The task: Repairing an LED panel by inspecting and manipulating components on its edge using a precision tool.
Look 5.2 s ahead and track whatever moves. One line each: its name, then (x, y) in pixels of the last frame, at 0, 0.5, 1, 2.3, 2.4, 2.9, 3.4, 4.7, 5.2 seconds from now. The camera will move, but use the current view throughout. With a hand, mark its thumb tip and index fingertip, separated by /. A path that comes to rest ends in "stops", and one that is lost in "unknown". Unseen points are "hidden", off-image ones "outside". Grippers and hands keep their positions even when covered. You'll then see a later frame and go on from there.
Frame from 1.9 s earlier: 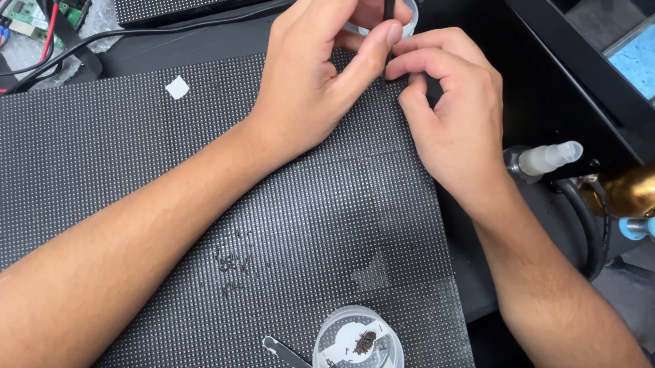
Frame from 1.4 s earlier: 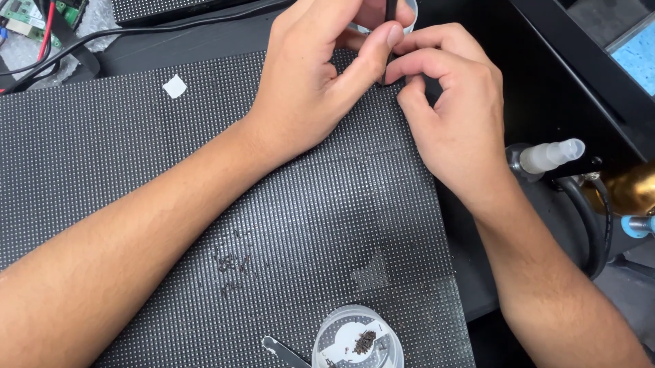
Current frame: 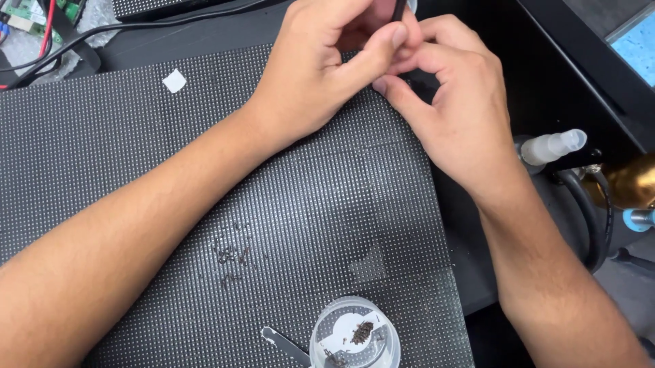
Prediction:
black precision screwdriver with magenta cap: (399, 11) (400, 18) (401, 24) (396, 12) (395, 12) (393, 13) (403, 15) outside (309, 2)
left hand: (400, 24)/(374, 50) (402, 20)/(415, 18) (419, 41)/(389, 44) (407, 25)/(407, 21) (407, 25)/(401, 28) (398, 20)/(400, 14) (399, 24)/(404, 32) outside outside
right hand: (374, 77)/(382, 68) (376, 74)/(383, 73) (379, 72)/(386, 62) (429, 65)/(397, 46) (431, 65)/(396, 47) (396, 83)/(382, 72) (396, 81)/(385, 72) outside/(465, 26) outside/(495, 24)

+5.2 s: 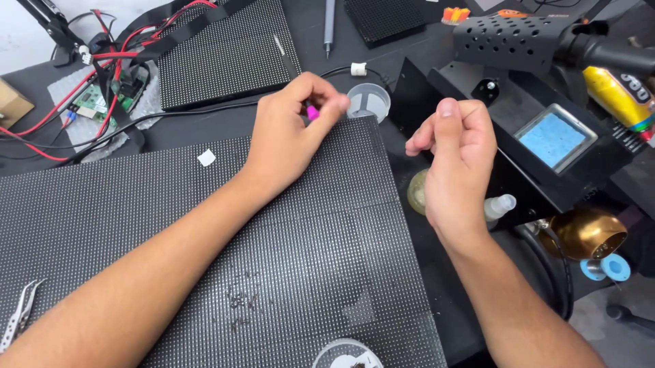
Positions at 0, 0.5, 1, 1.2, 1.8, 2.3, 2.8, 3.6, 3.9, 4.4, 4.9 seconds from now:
black precision screwdriver with magenta cap: (311, 111) (320, 114) (310, 107) (310, 106) (314, 104) (306, 104) (281, 91) (324, 82) (321, 87) (336, 104) (331, 98)
left hand: (346, 100)/(338, 106) (363, 155)/(346, 117) (325, 101)/(334, 104) (322, 100)/(335, 98) (334, 114)/(342, 104) (329, 103)/(336, 98) (299, 72)/(320, 60) (341, 92)/(297, 17) (338, 98)/(315, 35) (351, 111)/(339, 55) (346, 101)/(324, 48)
right hand: (449, 103)/(437, 126) (435, 106)/(424, 119) (435, 105)/(424, 115) (433, 106)/(420, 117) (407, 115)/(402, 112) (392, 121)/(391, 115) (386, 123)/(389, 117) (364, 136)/(365, 120) (371, 134)/(367, 122) (375, 148)/(362, 142) (353, 152)/(356, 141)

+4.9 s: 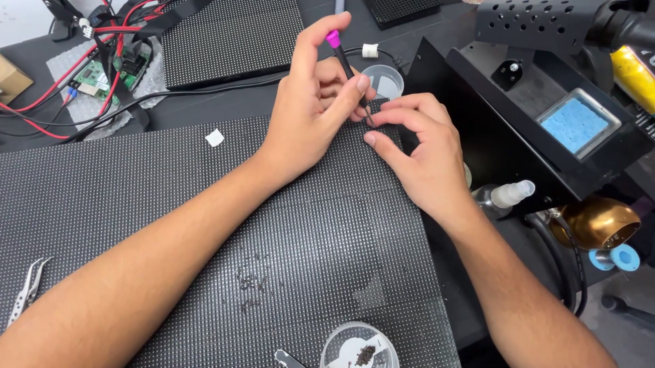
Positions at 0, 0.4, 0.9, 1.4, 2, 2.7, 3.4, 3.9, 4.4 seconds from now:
black precision screwdriver with magenta cap: (350, 76) (351, 77) (360, 82) (371, 80) (372, 80) (373, 82) (373, 81) (379, 83) (390, 84)
left hand: (366, 80)/(345, 21) (367, 81)/(347, 22) (374, 91)/(359, 25) (382, 93)/(377, 26) (381, 93)/(379, 29) (382, 93)/(382, 32) (384, 95)/(382, 34) (385, 90)/(397, 42) (398, 88)/(413, 52)
right hand: (368, 134)/(372, 123) (371, 131)/(374, 127) (372, 130)/(372, 124) (397, 133)/(381, 119) stops

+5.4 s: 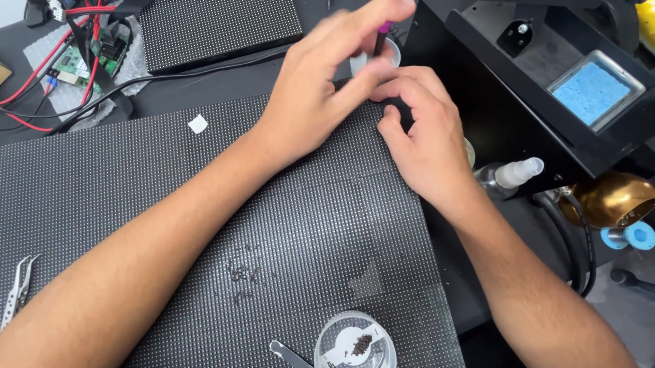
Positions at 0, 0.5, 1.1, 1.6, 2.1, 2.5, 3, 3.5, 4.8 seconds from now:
black precision screwdriver with magenta cap: (378, 49) (376, 48) (375, 50) (373, 52) (375, 53) (374, 49) (374, 49) (309, 21) (253, 29)
left hand: (389, 57)/(407, 8) (384, 55)/(404, 7) (379, 53)/(398, 8) (371, 48)/(401, 5) (369, 56)/(404, 7) (378, 53)/(401, 5) (369, 56)/(400, 4) outside outside/(298, 9)
right hand: (391, 109)/(373, 96) (390, 109)/(372, 97) (390, 110)/(372, 97) (390, 109)/(372, 97) (392, 110)/(374, 95) (390, 108)/(372, 96) (392, 108)/(371, 96) (395, 107)/(394, 69) (346, 147)/(345, 82)

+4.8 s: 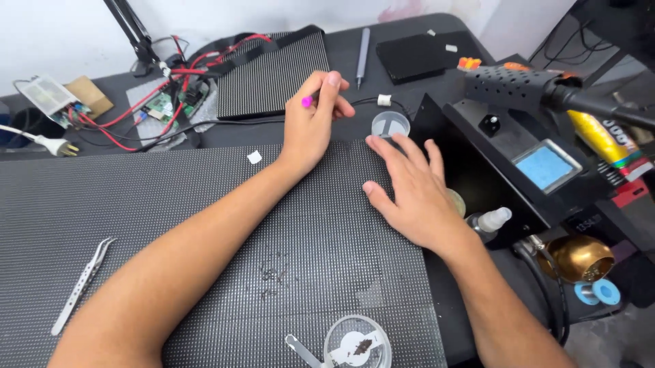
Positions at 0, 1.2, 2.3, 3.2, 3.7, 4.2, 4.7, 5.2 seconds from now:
black precision screwdriver with magenta cap: (316, 100) (281, 116) (340, 118) (347, 121) (323, 101) (345, 136) (301, 201) (301, 202)
black tweezers: (310, 358) (310, 358) (310, 358) (310, 358) (310, 358) (310, 358) (310, 358) outside
left hand: (335, 76)/(346, 92) (290, 119)/(297, 115) (353, 132)/(348, 126) (358, 133)/(347, 125) (338, 107)/(332, 109) (349, 156)/(360, 118) (302, 220)/(316, 183) outside
right hand: (367, 184)/(371, 140) (372, 160)/(359, 148) (371, 160)/(360, 144) (370, 160)/(359, 144) (370, 158)/(359, 144) (370, 159)/(361, 145) (373, 161)/(365, 150) (376, 162)/(370, 152)

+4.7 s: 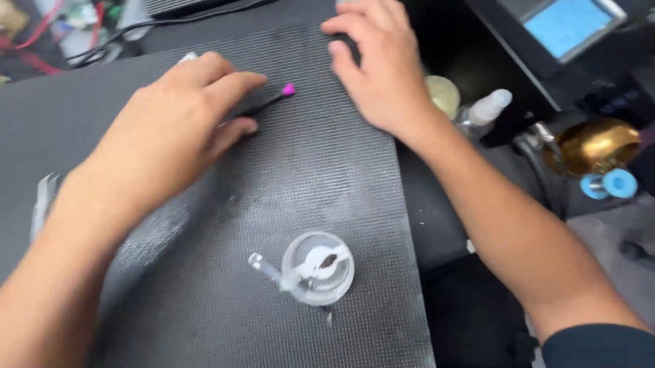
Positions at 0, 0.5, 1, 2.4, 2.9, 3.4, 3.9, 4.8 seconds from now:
black tweezers: (281, 280) (277, 287) (234, 296) (286, 17) (290, 22) stops
left hand: (247, 131)/(258, 81) (280, 304)/(265, 293) (218, 311)/(216, 310) (273, 9)/(293, 8) (280, 16)/(298, 15) (279, 16)/(299, 15) (279, 17)/(299, 16) (282, 20)/(299, 21)
right hand: (336, 43)/(325, 28) (339, 45)/(331, 31) (335, 44)/outside (328, 41)/outside (325, 41)/outside (328, 40)/outside (325, 42)/outside (328, 42)/(316, 22)

